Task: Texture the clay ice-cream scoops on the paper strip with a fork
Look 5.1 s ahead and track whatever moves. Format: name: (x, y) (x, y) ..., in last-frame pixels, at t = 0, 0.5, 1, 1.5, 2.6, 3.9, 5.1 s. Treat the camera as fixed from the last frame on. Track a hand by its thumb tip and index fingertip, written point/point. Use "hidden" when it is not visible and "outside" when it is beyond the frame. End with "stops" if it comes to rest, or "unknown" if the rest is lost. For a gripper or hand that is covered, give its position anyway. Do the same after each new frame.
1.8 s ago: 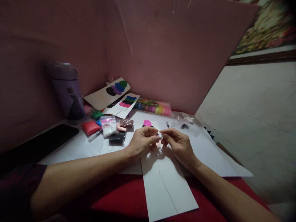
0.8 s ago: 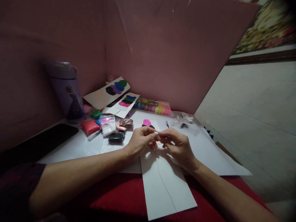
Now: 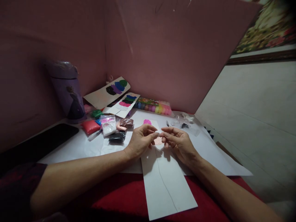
right hand: (163, 133)/(163, 130) (163, 135)/(163, 130) (163, 133)/(163, 129) (163, 134)/(162, 130) (163, 134)/(162, 130) (160, 138)/(159, 133) (159, 139)/(159, 138)

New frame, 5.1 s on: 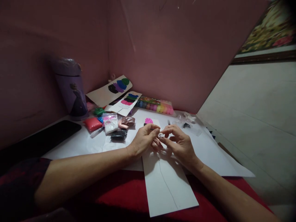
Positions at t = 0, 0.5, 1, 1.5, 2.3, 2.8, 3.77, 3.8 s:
left hand: (164, 129)/(161, 131) (166, 130)/(161, 132) (168, 134)/(162, 138) stops

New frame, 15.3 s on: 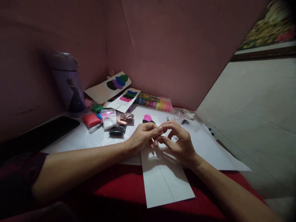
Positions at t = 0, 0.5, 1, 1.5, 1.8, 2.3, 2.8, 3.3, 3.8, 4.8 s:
small white clay piece: hidden (158, 133) (154, 144) (155, 144) (155, 144) (156, 142) (154, 143) stops
left hand: (165, 128)/(162, 136) (147, 115)/(148, 121) (147, 117)/(148, 122) (147, 119)/(148, 124) (147, 119)/(148, 125) (172, 166)/(164, 171) (167, 180)/(161, 184) (167, 183)/(159, 186) (169, 183)/(163, 189) (169, 187)/(165, 189)
right hand: (160, 135)/(160, 132) (158, 134)/(156, 131) (156, 143)/(156, 145) (159, 132)/(159, 138) (158, 134)/(157, 139) (162, 149)/(153, 138) (159, 150)/(150, 137) (161, 151)/(151, 137) (161, 150)/(151, 134) (159, 149)/(151, 143)

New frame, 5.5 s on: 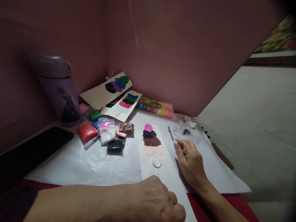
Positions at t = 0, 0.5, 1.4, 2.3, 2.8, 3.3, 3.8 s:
small metal fork: (173, 139) (174, 136) (149, 136) (152, 142) (152, 144) (150, 144) (147, 141)
left hand: outside/(172, 216) outside/(169, 213) (155, 129)/(150, 133) (157, 140)/(150, 141) (156, 142)/(151, 143) (153, 141)/(149, 142) (149, 139)/(146, 142)
right hand: (177, 146)/(174, 142) (181, 143)/(178, 148) (169, 146)/(168, 151) (163, 141)/(161, 149) (161, 142)/(165, 154) (160, 143)/(164, 155) (160, 143)/(162, 154)

